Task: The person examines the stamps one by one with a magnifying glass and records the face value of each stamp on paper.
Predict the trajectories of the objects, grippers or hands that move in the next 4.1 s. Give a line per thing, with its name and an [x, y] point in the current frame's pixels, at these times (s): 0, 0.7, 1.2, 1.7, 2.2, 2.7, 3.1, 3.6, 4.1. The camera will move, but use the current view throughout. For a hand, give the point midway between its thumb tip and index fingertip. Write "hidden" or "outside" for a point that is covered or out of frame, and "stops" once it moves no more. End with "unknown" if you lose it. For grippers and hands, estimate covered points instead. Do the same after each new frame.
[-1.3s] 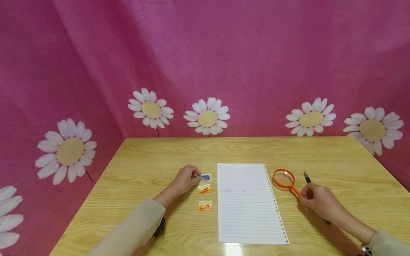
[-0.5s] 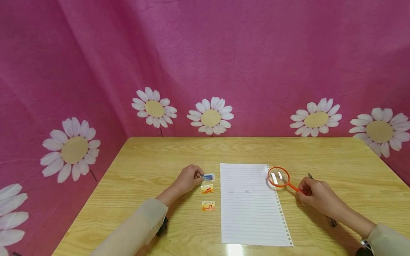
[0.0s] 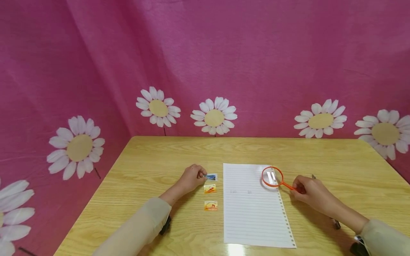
orange magnifying glass: [276, 179] [263, 178] [255, 177] [246, 176] [237, 176] [228, 175] [225, 175] stops
right hand: [290, 188] [278, 185] [271, 182] [262, 180] [253, 179] [244, 178] [240, 178] stops

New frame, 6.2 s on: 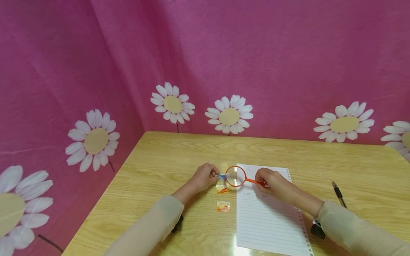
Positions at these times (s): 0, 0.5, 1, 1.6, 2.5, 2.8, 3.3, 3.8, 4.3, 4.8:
orange magnifying glass: [241, 178] [244, 178] [248, 178] [255, 179] [267, 181] [272, 181] [281, 182] [291, 184] [299, 186] [307, 187]
right hand: [257, 181] [261, 181] [266, 182] [272, 183] [284, 186] [289, 187] [297, 188] [308, 191] [317, 193] [325, 195]

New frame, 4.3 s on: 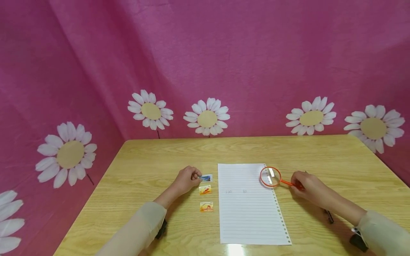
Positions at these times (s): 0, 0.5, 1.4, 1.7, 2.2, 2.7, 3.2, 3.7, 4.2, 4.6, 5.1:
orange magnifying glass: [275, 178] [282, 179] [291, 177] [292, 176] [291, 178] [291, 182] stops
left hand: [204, 177] [204, 177] [204, 177] [204, 177] [204, 176] [204, 176] [204, 177] [204, 176] [207, 177] [217, 190] [225, 210]
right hand: [291, 183] [298, 185] [303, 187] [303, 187] [302, 189] [298, 196] [297, 199] [299, 193] [299, 185] [303, 179] [306, 177]

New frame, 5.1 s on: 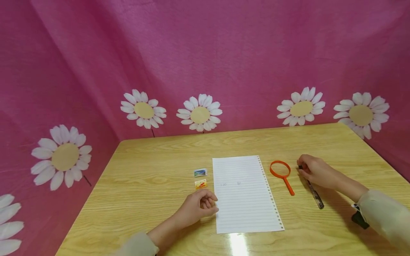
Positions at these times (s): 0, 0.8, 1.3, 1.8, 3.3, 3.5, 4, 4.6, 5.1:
black pen: [311, 188] [310, 187] [313, 188] [314, 188] [319, 162] [320, 165] [310, 166] [288, 171] [278, 171]
left hand: [219, 202] [222, 214] stops
right hand: [297, 166] [296, 165] [296, 169] [298, 169] [294, 162] [292, 163] [283, 169] [268, 176] [259, 176]

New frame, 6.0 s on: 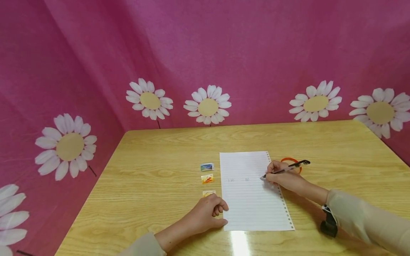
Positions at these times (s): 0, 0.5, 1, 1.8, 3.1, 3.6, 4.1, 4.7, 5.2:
black pen: [286, 169] [287, 168] [288, 167] [290, 168] [290, 170] [293, 168] stops

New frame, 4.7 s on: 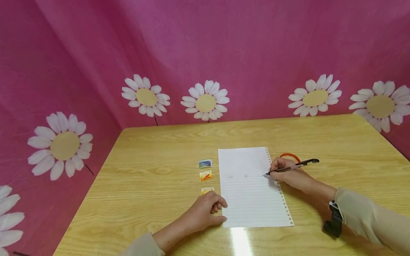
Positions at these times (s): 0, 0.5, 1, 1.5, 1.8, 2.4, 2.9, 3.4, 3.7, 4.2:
black pen: [292, 167] [293, 167] [293, 167] [295, 167] [295, 167] [305, 168] [317, 168] [333, 166] [343, 165] [361, 165]
right hand: [270, 171] [271, 171] [270, 171] [270, 170] [271, 171] [280, 169] [290, 168] [301, 166] [311, 164] [326, 162]

